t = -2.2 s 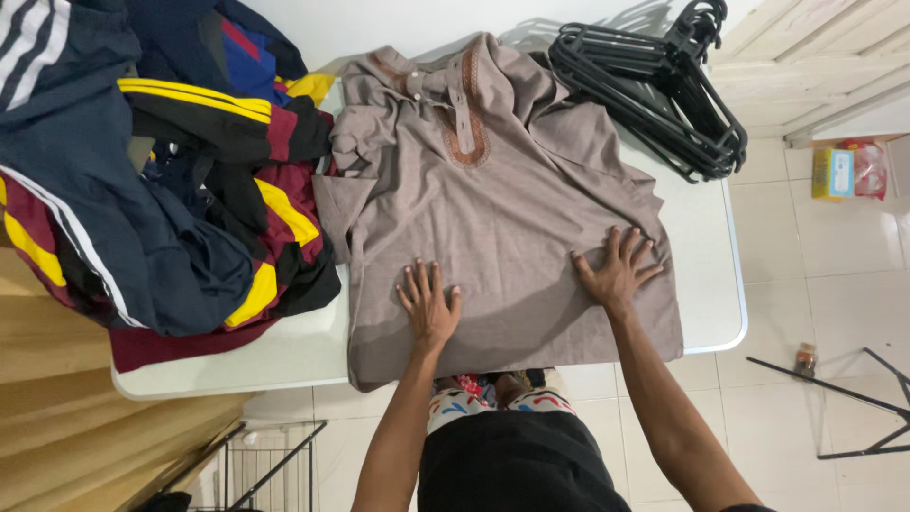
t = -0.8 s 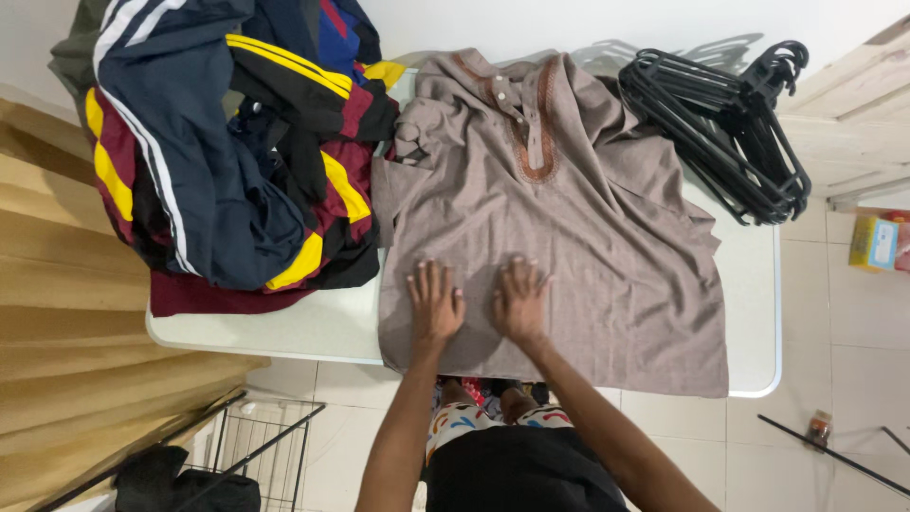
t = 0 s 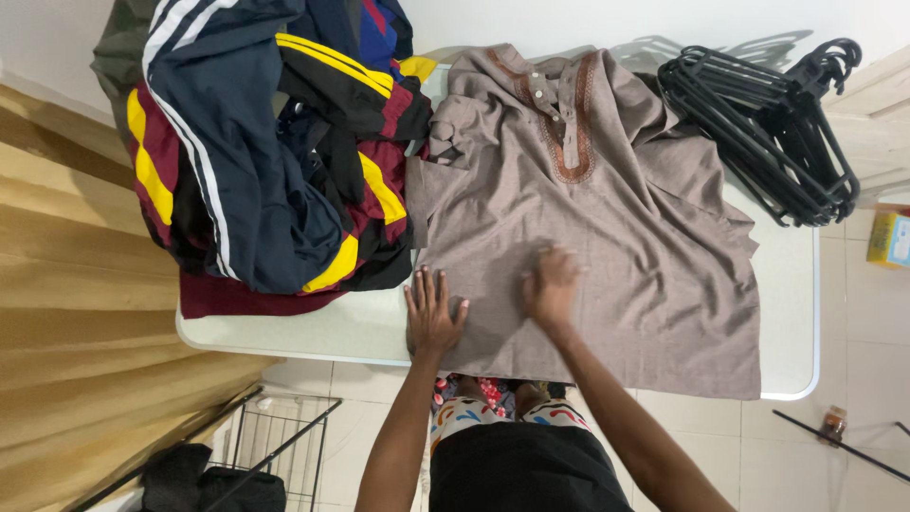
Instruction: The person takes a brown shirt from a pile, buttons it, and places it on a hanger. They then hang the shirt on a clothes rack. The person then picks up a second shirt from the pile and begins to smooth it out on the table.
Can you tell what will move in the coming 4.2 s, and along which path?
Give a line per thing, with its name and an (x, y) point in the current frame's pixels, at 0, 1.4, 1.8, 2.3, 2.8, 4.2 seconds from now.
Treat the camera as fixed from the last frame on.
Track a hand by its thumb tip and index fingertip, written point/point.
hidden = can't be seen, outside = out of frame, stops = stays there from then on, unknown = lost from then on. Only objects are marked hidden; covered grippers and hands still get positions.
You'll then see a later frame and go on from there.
brown shirt with embroidered collar: (577, 235) (592, 229) (600, 233) (604, 238) (609, 238) (599, 229)
left hand: (464, 303)/(439, 271) (491, 287)/(483, 256) (540, 296)/(532, 265) (562, 296)/(554, 265) (614, 302)/(608, 267) (558, 281)/(540, 250)
right hand: (529, 276)/(542, 248) (635, 280)/(662, 264) (556, 296)/(563, 272) (657, 292)/(677, 272) (724, 290)/(746, 274) (661, 273)/(685, 250)

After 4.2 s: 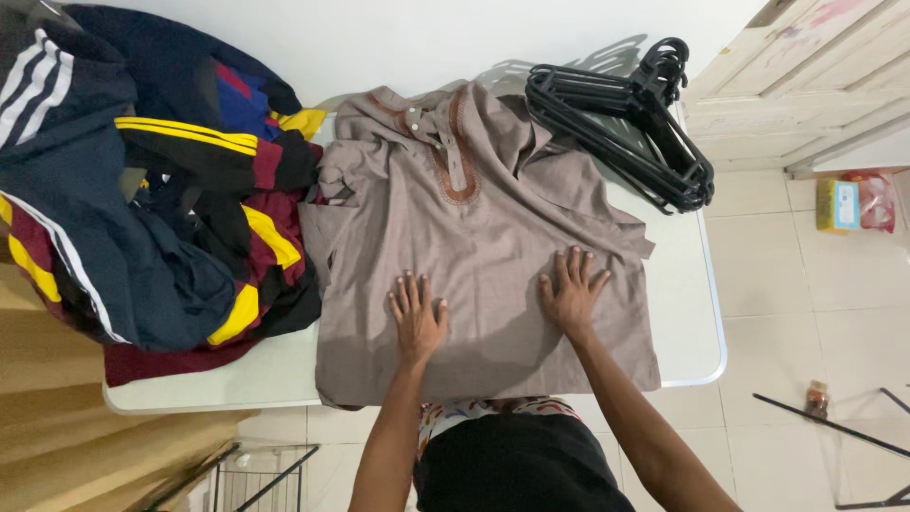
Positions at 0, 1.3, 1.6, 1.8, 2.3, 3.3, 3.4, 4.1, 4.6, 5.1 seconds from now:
left hand: (444, 303)/(422, 276) (378, 272)/(360, 247) (402, 279)/(390, 253) (402, 284)/(389, 256) (431, 294)/(423, 265) (509, 297)/(498, 269) stops
right hand: (544, 280)/(563, 254) (474, 273)/(496, 245) (447, 277)/(464, 252) (453, 283)/(463, 258) (515, 277)/(542, 257) (609, 253)/(618, 253) (608, 251)/(616, 250) (534, 292)/(537, 270) (562, 267)/(577, 241) (565, 258)/(582, 235)

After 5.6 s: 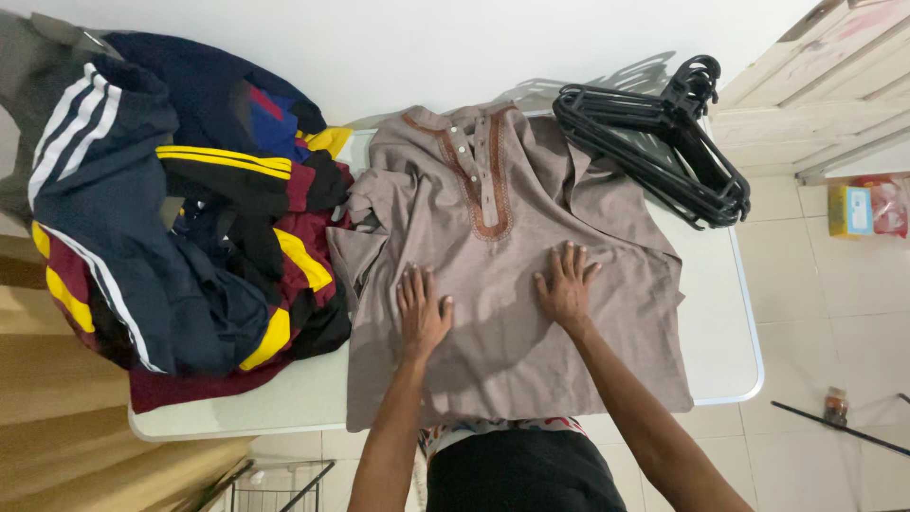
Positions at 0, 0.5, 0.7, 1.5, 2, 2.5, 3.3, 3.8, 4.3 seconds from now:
brown shirt with embroidered collar: (505, 272) (502, 263) (498, 262) (494, 260) (490, 262) (493, 258) (495, 270) stops
left hand: (448, 298)/(425, 269) (445, 297)/(428, 271) (418, 280)/(403, 257) (419, 277)/(402, 250) (416, 277)/(399, 250) (418, 278)/(399, 250) (486, 299)/(480, 269) (464, 292)/(453, 268) (508, 304)/(501, 274)
right hand: (536, 276)/(555, 248) (533, 274)/(552, 250) (512, 276)/(528, 249) (490, 278)/(504, 249) (449, 277)/(462, 252) (550, 265)/(572, 243) (522, 292)/(538, 272) (570, 283)/(593, 263) (599, 281)/(609, 266)

